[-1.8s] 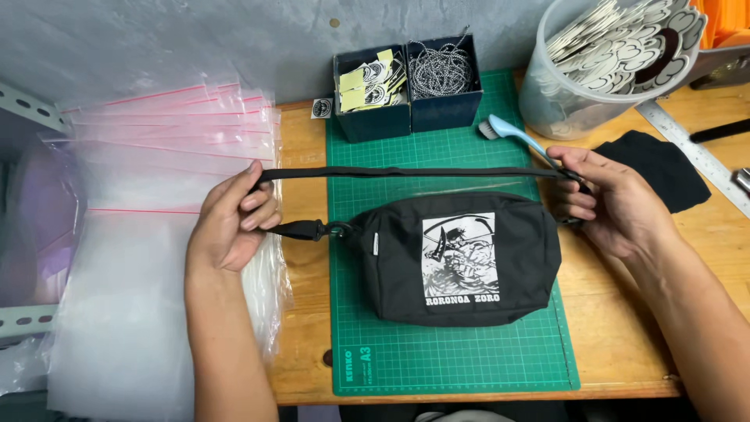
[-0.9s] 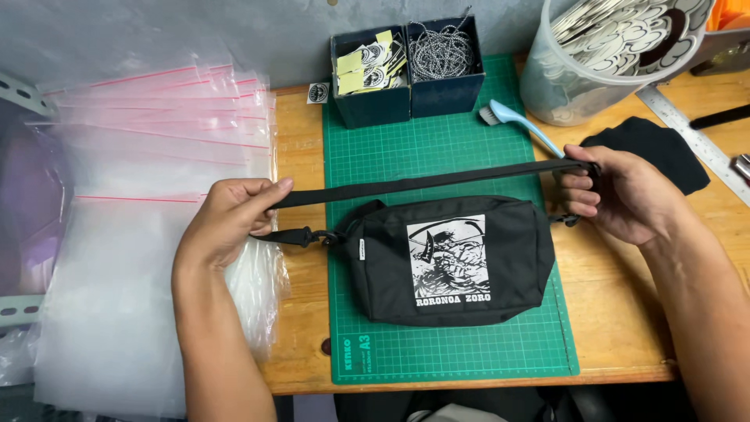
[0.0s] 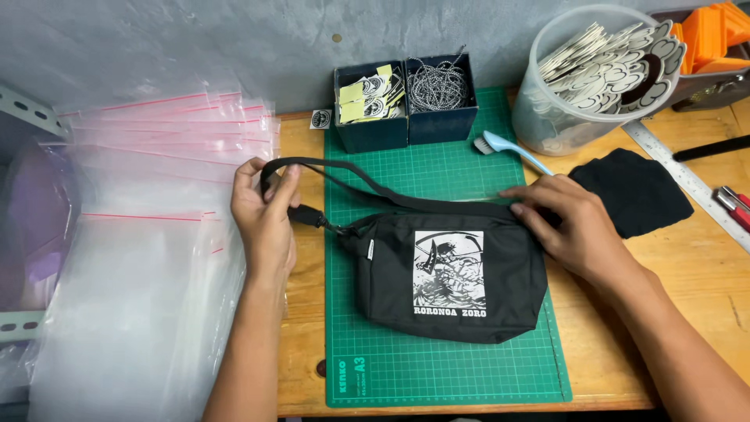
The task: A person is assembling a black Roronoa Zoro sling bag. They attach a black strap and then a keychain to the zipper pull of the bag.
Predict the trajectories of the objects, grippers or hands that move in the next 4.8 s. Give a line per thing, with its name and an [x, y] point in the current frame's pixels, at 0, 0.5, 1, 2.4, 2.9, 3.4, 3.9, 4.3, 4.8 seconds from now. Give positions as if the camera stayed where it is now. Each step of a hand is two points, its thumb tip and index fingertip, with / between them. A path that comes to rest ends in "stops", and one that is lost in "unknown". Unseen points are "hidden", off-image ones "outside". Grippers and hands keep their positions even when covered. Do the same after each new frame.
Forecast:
black Roronoa Zoro sling bag: [449, 275] [419, 289] [419, 289] [419, 289] [419, 289] [419, 289] [409, 283] [409, 278] [405, 278]
black shoulder strap: [387, 195] [382, 199] [346, 175] [319, 194] [318, 175] [384, 195] [388, 195] [385, 196] [380, 198]
left hand: [295, 169]/[266, 167] [330, 187]/[283, 140] [369, 217]/[392, 192] [377, 232]/[382, 235] [384, 237]/[380, 228] [356, 223]/[354, 217] [362, 217]/[355, 213] [351, 206]/[358, 197] [342, 200]/[344, 195]
right hand: [514, 207]/[503, 196] [483, 214]/[471, 201] [412, 220]/[410, 224] [331, 171]/[332, 177] [335, 175]/[345, 185] [405, 219]/[428, 191] [418, 210]/[425, 198] [417, 196]/[427, 199] [417, 204]/[425, 200]

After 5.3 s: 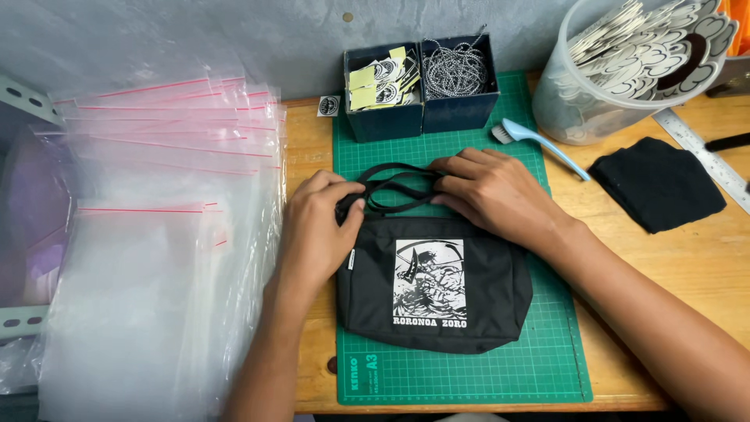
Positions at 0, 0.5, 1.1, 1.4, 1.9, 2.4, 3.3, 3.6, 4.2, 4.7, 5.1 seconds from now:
black Roronoa Zoro sling bag: [431, 282] [426, 284] [408, 276] [403, 275] [399, 275] [401, 275] stops
left hand: [359, 203]/[362, 194] [391, 215]/[393, 205] [366, 201]/[360, 205] [367, 208]/[366, 193] [344, 198]/[365, 182] [340, 202]/[340, 184] [348, 199]/[338, 191] [349, 206]/[339, 193] [333, 188]/[354, 183] [331, 191]/[339, 189] [349, 202]/[347, 197]
right hand: [432, 197]/[440, 193] [436, 203]/[444, 197] [436, 198]/[449, 194] [443, 189]/[428, 166] [437, 187]/[433, 179] [439, 184]/[431, 176] [445, 173]/[435, 167] stops

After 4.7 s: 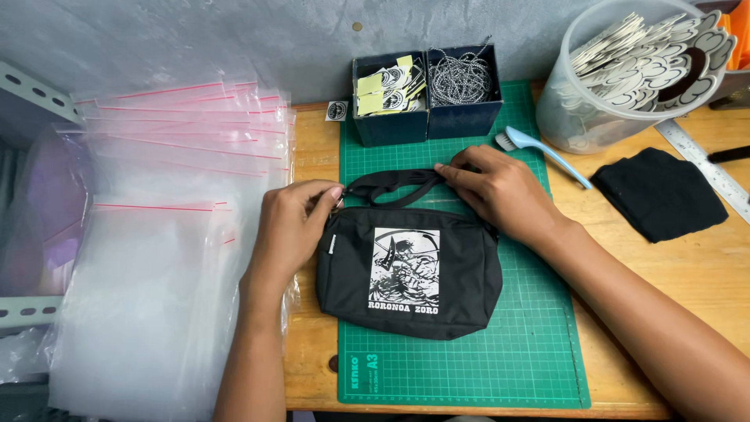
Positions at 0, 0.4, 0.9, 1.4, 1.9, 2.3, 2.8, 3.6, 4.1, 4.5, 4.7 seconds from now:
black Roronoa Zoro sling bag: [408, 271] [408, 273] [413, 277] [413, 273] [411, 277] [412, 278] [418, 280] [415, 273] [412, 285] [420, 290] [420, 287]
black shoulder strap: [394, 182] [396, 182] [393, 185] [395, 182] [393, 185] [393, 187] [398, 190] [396, 182] [422, 187] [426, 186] [425, 181]
left hand: [337, 193]/[345, 191] [354, 204]/[352, 199] [348, 204]/[340, 191] [348, 192]/[343, 184] [343, 194]/[342, 219] [345, 197]/[357, 213] [357, 205]/[364, 217] [347, 189]/[344, 183] [397, 232]/[391, 224] [405, 235]/[397, 226] [404, 232]/[391, 222]
right hand: [449, 180]/[440, 175] [448, 179]/[439, 175] [448, 179]/[438, 175] [451, 177]/[442, 174] [452, 178]/[441, 172] [450, 175]/[439, 172] [453, 178]/[441, 173] [455, 183]/[441, 177] [466, 184]/[461, 172] [469, 188]/[465, 176] [471, 190]/[459, 179]

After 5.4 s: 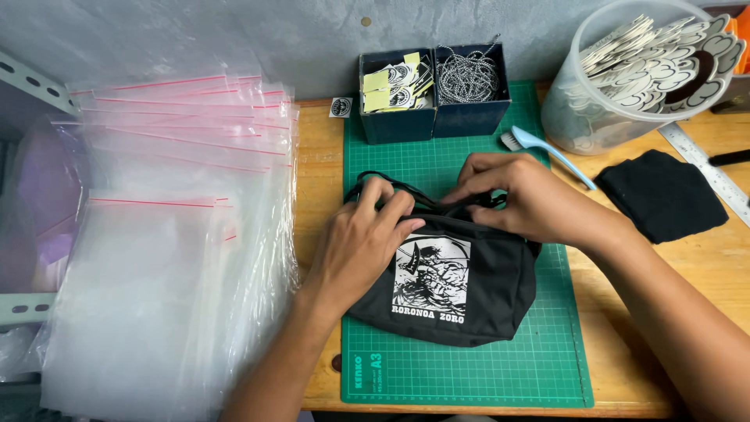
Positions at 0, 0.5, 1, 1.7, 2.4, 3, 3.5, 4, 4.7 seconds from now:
black Roronoa Zoro sling bag: [434, 280] [435, 282] [439, 282] [427, 255] [436, 255] [431, 249] [418, 240] [421, 242] [408, 242]
left hand: [420, 221]/[407, 212] [428, 220]/[398, 217] [431, 227]/[401, 220] [394, 201]/[383, 204] [392, 177]/[383, 205] [480, 272]/[481, 200] [493, 284]/[500, 227] [489, 283]/[494, 238] [478, 242]/[493, 221]
right hand: [469, 213]/[451, 206] [459, 242]/[447, 223] [453, 238]/[443, 244] [445, 200]/[444, 186] [475, 183]/[456, 177] [512, 197]/[495, 174] [505, 210]/[499, 195] [495, 227]/[483, 144] [495, 229]/[482, 212]

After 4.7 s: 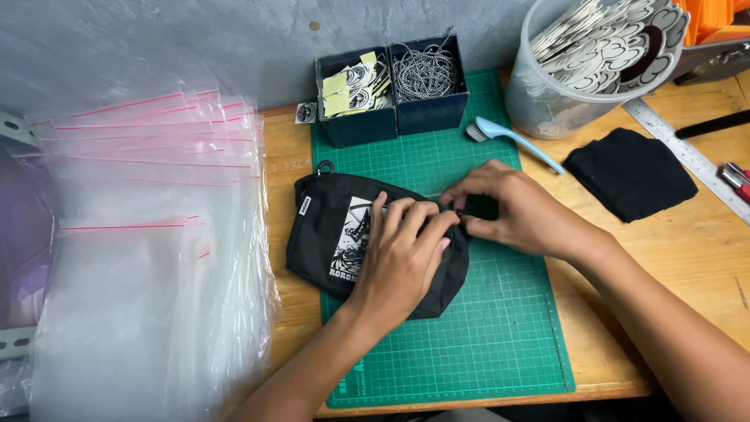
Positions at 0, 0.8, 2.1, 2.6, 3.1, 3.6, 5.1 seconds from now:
black Roronoa Zoro sling bag: [375, 245] [374, 244] [354, 253] stops
thin gray tag string: hidden hidden hidden hidden hidden [436, 40] [439, 204]
left hand: [443, 239]/[456, 217] [443, 236]/[447, 228] [417, 213]/[414, 209] [414, 207]/[414, 203] stops
right hand: [460, 224]/[446, 208] [459, 232]/[462, 224] [427, 197]/[436, 205] [423, 204]/[429, 202] [437, 73]/[435, 64] [442, 30]/[443, 20] [445, 211]/[441, 204]

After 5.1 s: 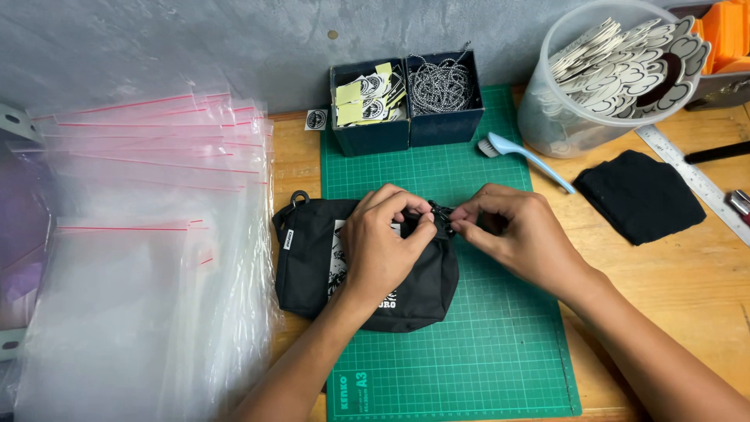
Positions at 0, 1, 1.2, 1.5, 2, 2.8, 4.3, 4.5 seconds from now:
thin gray tag string: [451, 219] [452, 216] [453, 217] [463, 213] [476, 208] [478, 203] [462, 220] [463, 220]
right hand: [457, 227]/[454, 219] [458, 210]/[462, 213] [456, 209]/[459, 214] [452, 210]/[453, 209] [456, 214]/[456, 197] [458, 213]/[454, 189] [471, 217]/[468, 210] [458, 224]/[459, 218]

